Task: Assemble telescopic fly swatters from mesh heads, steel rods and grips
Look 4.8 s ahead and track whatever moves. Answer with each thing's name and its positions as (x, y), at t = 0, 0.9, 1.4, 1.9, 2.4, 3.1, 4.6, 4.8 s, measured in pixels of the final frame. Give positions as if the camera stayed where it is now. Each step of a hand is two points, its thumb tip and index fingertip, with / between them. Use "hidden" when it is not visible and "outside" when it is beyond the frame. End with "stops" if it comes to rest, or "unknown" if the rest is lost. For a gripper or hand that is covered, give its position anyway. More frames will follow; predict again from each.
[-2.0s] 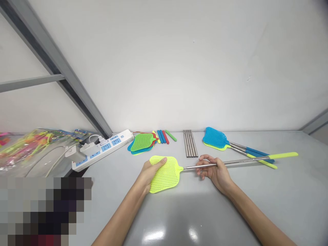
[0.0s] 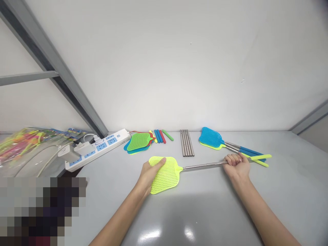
right hand: (238, 152)/(242, 162) (229, 155)/(233, 164) (224, 154)/(228, 164) (221, 154)/(222, 165) (218, 154)/(222, 164) (233, 153)/(238, 161) (226, 155)/(228, 166) (224, 156)/(227, 166)

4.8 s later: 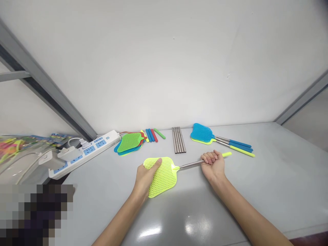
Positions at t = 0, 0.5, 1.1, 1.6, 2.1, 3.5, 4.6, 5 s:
neon yellow telescopic fly swatter: (186, 166) (186, 167) (186, 167) (186, 168) (185, 168) (181, 158) (184, 152) (185, 154)
left hand: (161, 160)/(162, 162) (164, 161)/(163, 162) (165, 161)/(165, 164) (168, 163)/(167, 165) (166, 162)/(167, 163) (157, 155)/(160, 153) stops
right hand: (214, 151)/(217, 160) (212, 151)/(214, 160) (209, 151)/(212, 160) (208, 151)/(209, 161) (207, 150)/(208, 160) (188, 156)/(184, 156) (187, 152)/(186, 153) (187, 151)/(191, 160)

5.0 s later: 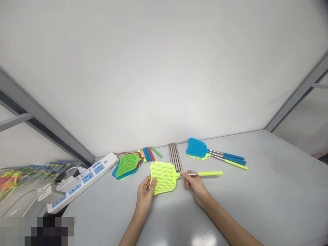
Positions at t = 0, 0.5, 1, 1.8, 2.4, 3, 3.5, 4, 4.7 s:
neon yellow telescopic fly swatter: (182, 175) (182, 176) (180, 176) (175, 172) (176, 171) (187, 159) (228, 149) (220, 157) (218, 161)
left hand: (157, 180)/(159, 176) (158, 179)/(159, 177) (156, 181)/(158, 179) (151, 178)/(155, 176) (149, 180)/(148, 174) (148, 182)/(150, 174) (133, 176)/(135, 170) (127, 175)/(127, 169) (123, 176)/(125, 172)
right hand: (183, 172)/(189, 181) (184, 172)/(186, 178) (182, 176)/(181, 177) (195, 165)/(188, 167) (205, 160)/(199, 162) (211, 156)/(207, 155) (249, 161)/(245, 158) (239, 162)/(238, 162) (232, 162)/(228, 163)

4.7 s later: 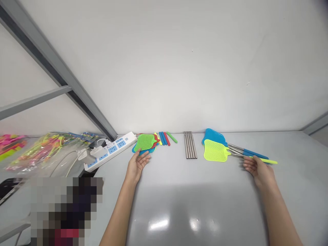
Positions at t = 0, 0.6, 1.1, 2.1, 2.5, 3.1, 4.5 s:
neon yellow telescopic fly swatter: (235, 154) (233, 150) (223, 155) (248, 143) (241, 137) (231, 145) (232, 145)
green mesh swatter head: (145, 142) (144, 146) (142, 147) (144, 147) (143, 147) (144, 148) (143, 150)
right hand: (251, 158)/(247, 159) (231, 153)/(227, 152) (219, 152)/(214, 153) (245, 149)/(246, 146) (241, 141)/(240, 142) (230, 143)/(229, 142) (204, 154)/(207, 157)

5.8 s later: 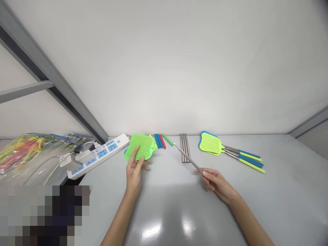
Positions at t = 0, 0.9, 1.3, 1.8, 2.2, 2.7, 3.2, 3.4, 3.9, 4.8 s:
green mesh swatter head: (140, 147) (148, 149) (148, 148) (152, 150) (154, 151) (158, 153) (158, 152) (156, 152) (154, 173) (158, 174)
steel telescopic rod: (189, 159) (182, 165) (183, 164) (187, 163) (188, 164) (192, 166) (191, 165) (190, 166) (189, 177) (190, 176)
left hand: (145, 158)/(140, 147) (150, 161)/(147, 149) (151, 162)/(145, 148) (159, 164)/(146, 149) (160, 165)/(151, 149) (162, 167)/(155, 151) (163, 166)/(149, 150) (152, 160)/(138, 147) (155, 164)/(159, 164) (161, 168)/(164, 168)
right hand: (204, 172)/(197, 173) (200, 172)/(195, 175) (201, 170)/(194, 174) (203, 169)/(199, 175) (206, 168)/(203, 177) (208, 168)/(205, 176) (208, 167)/(205, 176) (207, 168)/(204, 177) (206, 177)/(205, 186) (204, 177)/(204, 186)

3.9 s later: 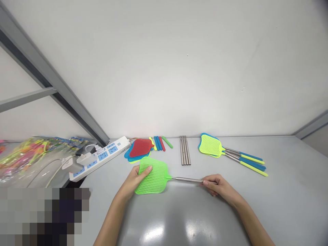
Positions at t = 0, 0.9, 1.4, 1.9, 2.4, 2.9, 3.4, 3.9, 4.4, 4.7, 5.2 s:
green mesh swatter head: (153, 176) (156, 177) (158, 178) (154, 184) (151, 189) (144, 194) (139, 192) (137, 190) stops
steel telescopic rod: (188, 180) (189, 180) (192, 179) (188, 184) (188, 186) (192, 184) (183, 170) (181, 169) (181, 169) (181, 169) (178, 165)
green handle grip: (168, 142) (168, 142) (168, 142) (168, 142) (168, 142) (168, 142) (168, 142) (167, 141) (186, 140) (202, 141) (203, 149)
left hand: (153, 167)/(158, 167) (159, 171)/(162, 171) (160, 171)/(164, 170) (155, 167)/(150, 152) (181, 189)/(183, 189) (179, 188)/(186, 185) (171, 180)/(176, 173) (168, 179)/(173, 172) (168, 179)/(173, 172) (169, 179)/(174, 172) (167, 176)/(170, 168)
right hand: (205, 181)/(204, 190) (203, 181)/(203, 190) (205, 178)/(213, 189) (203, 181)/(204, 192) (201, 182)/(207, 195) (204, 172)/(195, 172) (189, 151)/(184, 147) (175, 141)/(173, 143) (200, 137)/(193, 139) (217, 132)/(210, 138) (214, 135)/(213, 139)

